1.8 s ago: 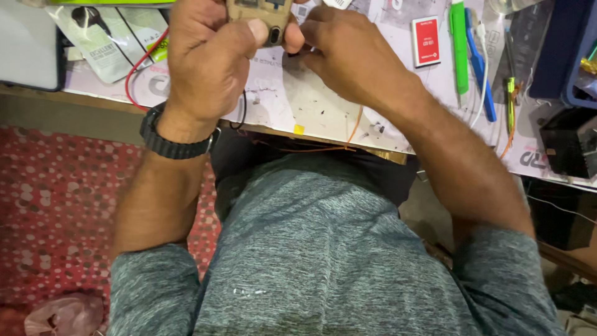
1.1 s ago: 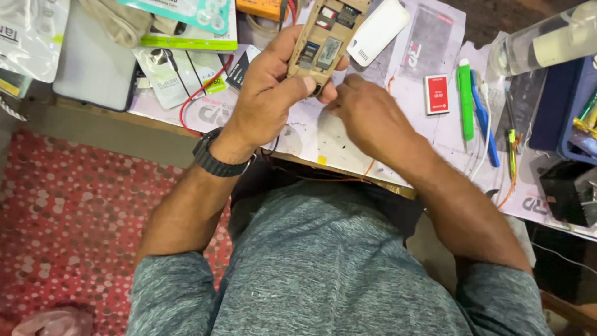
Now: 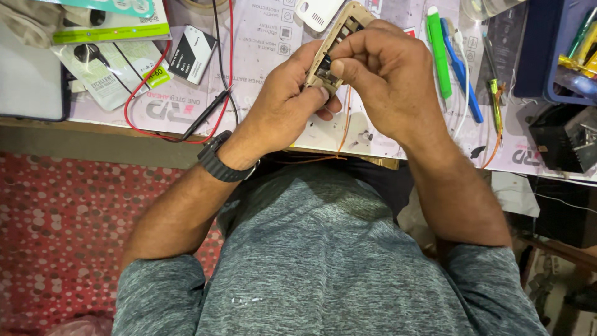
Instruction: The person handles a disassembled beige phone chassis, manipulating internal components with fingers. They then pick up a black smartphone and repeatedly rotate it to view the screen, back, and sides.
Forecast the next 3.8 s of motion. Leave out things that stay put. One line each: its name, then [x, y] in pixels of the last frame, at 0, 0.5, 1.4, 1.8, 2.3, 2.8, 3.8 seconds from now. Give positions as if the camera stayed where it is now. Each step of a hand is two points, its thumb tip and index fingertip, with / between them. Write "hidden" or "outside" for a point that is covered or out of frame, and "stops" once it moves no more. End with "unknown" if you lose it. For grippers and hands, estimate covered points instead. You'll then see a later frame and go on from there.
beige phone chassis: [338, 50] [337, 59] [345, 96] [343, 100] [344, 102] [342, 102] [339, 103]
left hand: [323, 90]/[340, 48] [326, 93]/[347, 63] [324, 116]/[349, 88] [325, 117]/[348, 90] [323, 120]/[349, 92] [321, 108]/[348, 93] [321, 99]/[341, 100]
right hand: [335, 65]/[337, 57] [333, 67]/[345, 61] [338, 96]/[358, 49] [338, 95]/[354, 51] [336, 95]/[353, 55] [335, 96]/[353, 59] [341, 90]/[347, 63]

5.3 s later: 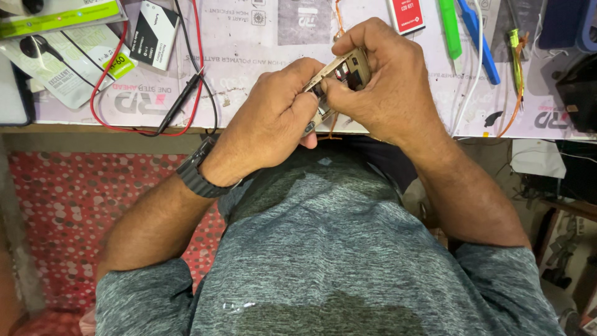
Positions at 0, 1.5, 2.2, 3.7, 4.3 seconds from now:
beige phone chassis: [334, 86] [336, 99] [340, 92] outside outside
left hand: [313, 89]/[329, 90] [312, 101]/[334, 100] [327, 82]/[334, 95] outside outside
right hand: [332, 82]/[342, 52] [334, 87]/[338, 63] [337, 79]/[341, 58] outside outside

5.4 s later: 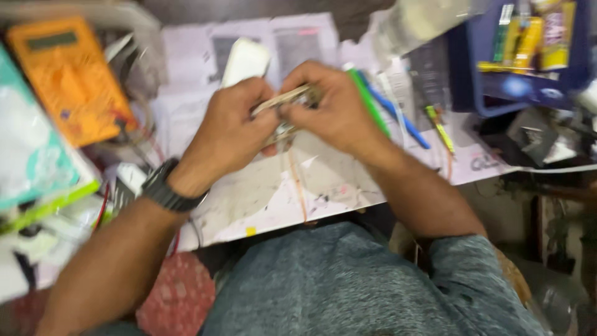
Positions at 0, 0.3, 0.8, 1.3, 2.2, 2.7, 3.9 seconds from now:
left hand: [274, 111]/[278, 112] [281, 112]/[287, 113] [279, 112]/[283, 110] [270, 109]/[270, 115] [271, 116]/[266, 114] [271, 120]/[271, 116] [272, 106]/[271, 110]

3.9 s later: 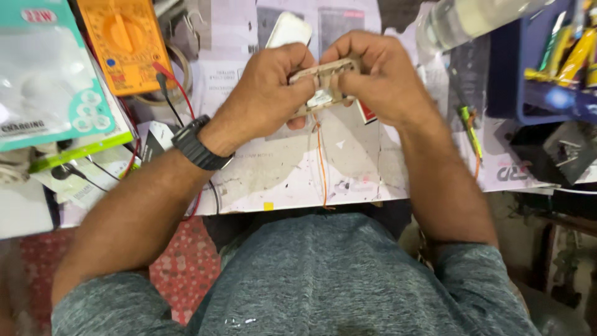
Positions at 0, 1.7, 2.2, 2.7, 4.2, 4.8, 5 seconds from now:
beige phone chassis: [325, 84] hidden [145, 87] [181, 81] [256, 106] [261, 90] [258, 92]
white phone back cover: hidden hidden [250, 90] [219, 107] [216, 74] stops
green utility knife: [411, 93] [411, 93] [411, 93] [411, 93] [411, 93] [386, 73] [419, 98]

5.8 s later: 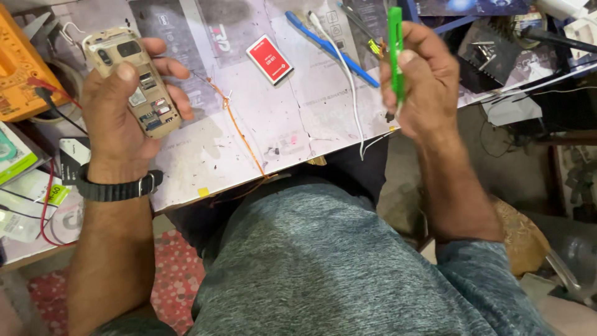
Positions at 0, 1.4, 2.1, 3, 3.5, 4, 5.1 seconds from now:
beige phone chassis: [134, 82] [151, 101] [345, 106] [370, 78] [377, 82] [385, 110] [385, 110]
white phone back cover: [87, 81] [87, 81] [87, 81] [86, 74] [184, 60] [368, 64] [333, 129]
green utility knife: [396, 54] [385, 31] stops
red phone battery: [270, 60] [274, 74] [365, 60] [343, 53] [343, 53] hidden hidden
left hand: [125, 68]/[158, 55] [162, 75]/[193, 72] [325, 71]/[315, 74] [136, 112]/[93, 101] [181, 97]/[169, 103] [362, 85]/[351, 51] outside
right hand: [404, 51]/[393, 30] [280, 84]/[279, 57] [385, 56]/[398, 45] [378, 88]/[386, 66] [370, 83]/[389, 58] [396, 84]/[405, 72] [342, 142]/[346, 125]

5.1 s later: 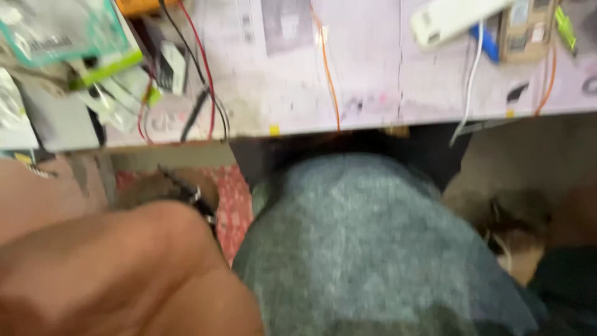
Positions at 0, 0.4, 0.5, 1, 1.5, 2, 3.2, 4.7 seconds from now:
left hand: [230, 254]/[229, 255] [236, 240]/[234, 234] [233, 237]/[232, 230] [267, 210]/[210, 220] [327, 83]/[323, 48] [328, 64]/[322, 26] outside outside
right hand: [468, 63]/[485, 34] [450, 91]/[466, 56] [449, 90]/[465, 55] outside outside unknown

